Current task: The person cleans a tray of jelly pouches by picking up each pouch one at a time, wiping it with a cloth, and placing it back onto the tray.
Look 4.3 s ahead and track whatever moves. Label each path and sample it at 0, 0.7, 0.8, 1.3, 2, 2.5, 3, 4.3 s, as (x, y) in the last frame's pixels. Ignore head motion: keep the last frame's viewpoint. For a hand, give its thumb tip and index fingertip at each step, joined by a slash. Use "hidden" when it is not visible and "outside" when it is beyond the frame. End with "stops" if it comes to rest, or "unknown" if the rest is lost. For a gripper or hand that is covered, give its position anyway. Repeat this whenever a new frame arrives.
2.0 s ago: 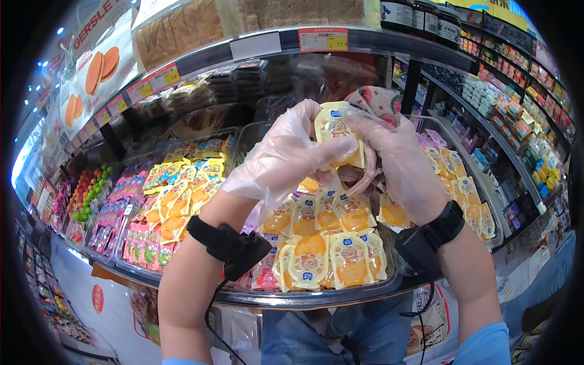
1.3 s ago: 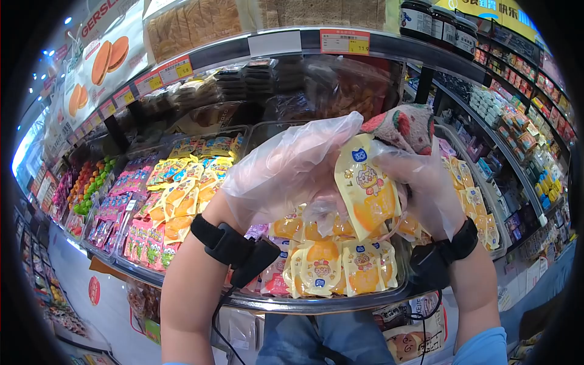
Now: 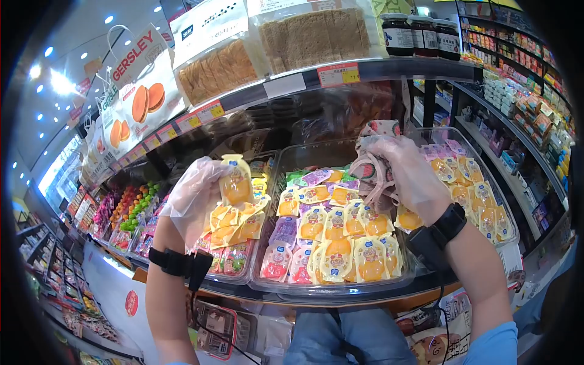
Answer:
pink strawberry-print cloth: (376, 166) (369, 176) (367, 177) (359, 184) (355, 187) (355, 183) (358, 190) (367, 189)
yellow jelly pouch: hidden hidden hidden hidden (366, 164) (340, 161) (344, 161) (347, 173)
left hand: (215, 163)/(217, 165) (315, 188)/(304, 181) (322, 194)/(318, 187) (319, 195)/(314, 190) (355, 174)/(364, 159) (347, 170)/(349, 153) (355, 167)/(345, 149) (352, 172)/(337, 156)
right hand: (376, 142)/(371, 150) (365, 152)/(358, 163) (367, 150)/(359, 156) (356, 157)/(347, 163) (352, 161)/(345, 144) (358, 151)/(342, 153) (357, 162)/(341, 169) (355, 166)/(347, 168)

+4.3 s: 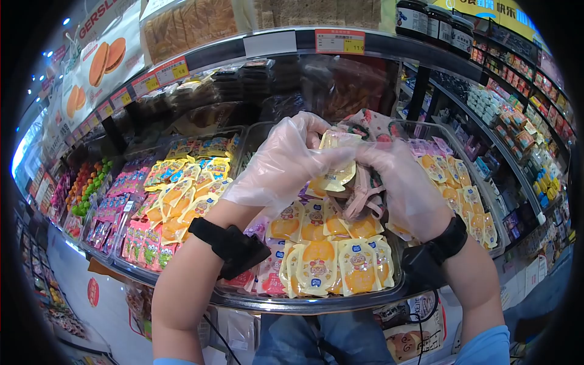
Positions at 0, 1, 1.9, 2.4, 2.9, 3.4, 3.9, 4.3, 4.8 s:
pink strawberry-print cloth: (363, 182) (351, 182) (352, 195) (351, 182) (361, 179) (361, 186) (364, 182) (356, 180) (352, 193)
yellow jelly pouch: (338, 160) (324, 160) (327, 147) (321, 135) (345, 155) (344, 156) (341, 154) (326, 132) (338, 137)
left hand: (344, 160)/(324, 137) (333, 135)/(321, 120) (339, 140)/(325, 134) (330, 131)/(309, 132) (340, 175)/(356, 152) (342, 157)/(315, 154) (330, 142)/(314, 153) (316, 117)/(312, 132) (326, 116)/(323, 131)
right hand: (353, 153)/(339, 154) (356, 160)/(341, 160) (345, 156)/(330, 170) (351, 150)/(337, 161) (371, 124)/(348, 129) (356, 146)/(340, 149) (357, 141)/(341, 141) (358, 159)/(337, 146) (344, 153)/(328, 156)

